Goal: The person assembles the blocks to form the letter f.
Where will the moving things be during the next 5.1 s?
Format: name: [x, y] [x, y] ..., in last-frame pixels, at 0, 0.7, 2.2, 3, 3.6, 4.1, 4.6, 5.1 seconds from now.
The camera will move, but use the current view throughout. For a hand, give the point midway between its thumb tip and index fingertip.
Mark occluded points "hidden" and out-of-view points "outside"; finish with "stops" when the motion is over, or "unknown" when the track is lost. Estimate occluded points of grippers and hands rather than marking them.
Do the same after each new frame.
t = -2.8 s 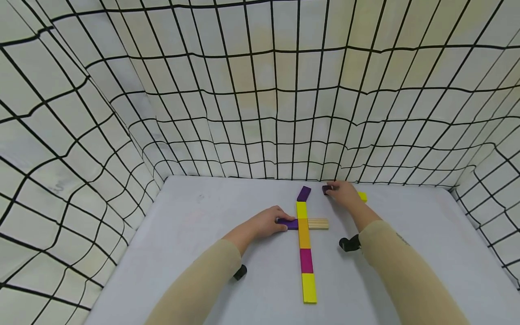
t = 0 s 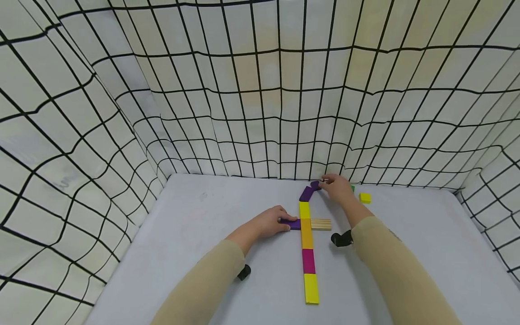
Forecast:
small green square block: [353, 189] [353, 189] [343, 190] [329, 189] [329, 190] [329, 188] stops
right hand: [311, 180] [334, 180] [334, 190] [320, 189] [319, 186] stops

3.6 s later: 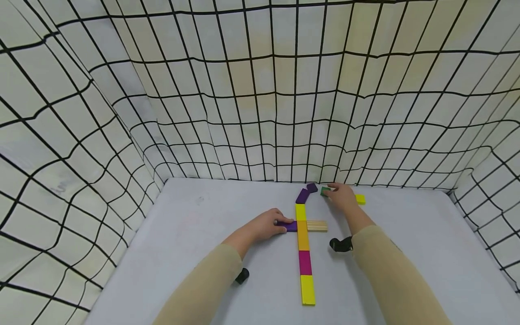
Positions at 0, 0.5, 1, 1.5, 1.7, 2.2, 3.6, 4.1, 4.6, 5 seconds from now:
right hand: [315, 188] [317, 189] [316, 187] [315, 187] [315, 186] [316, 185] [345, 189] [347, 196] stops

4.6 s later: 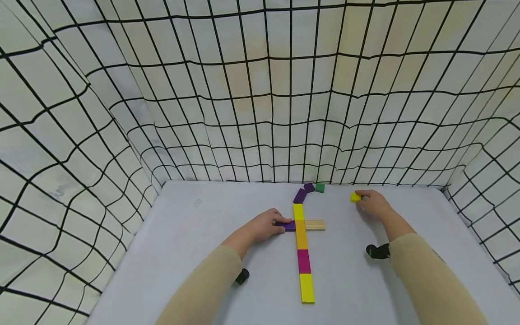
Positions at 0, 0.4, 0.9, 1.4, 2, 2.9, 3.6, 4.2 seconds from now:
small yellow square block: [356, 198] [354, 198] [342, 194] [333, 193] stops
right hand: [346, 197] [345, 197] [332, 194] [324, 193] [320, 193] [321, 193] [320, 193] [325, 191]

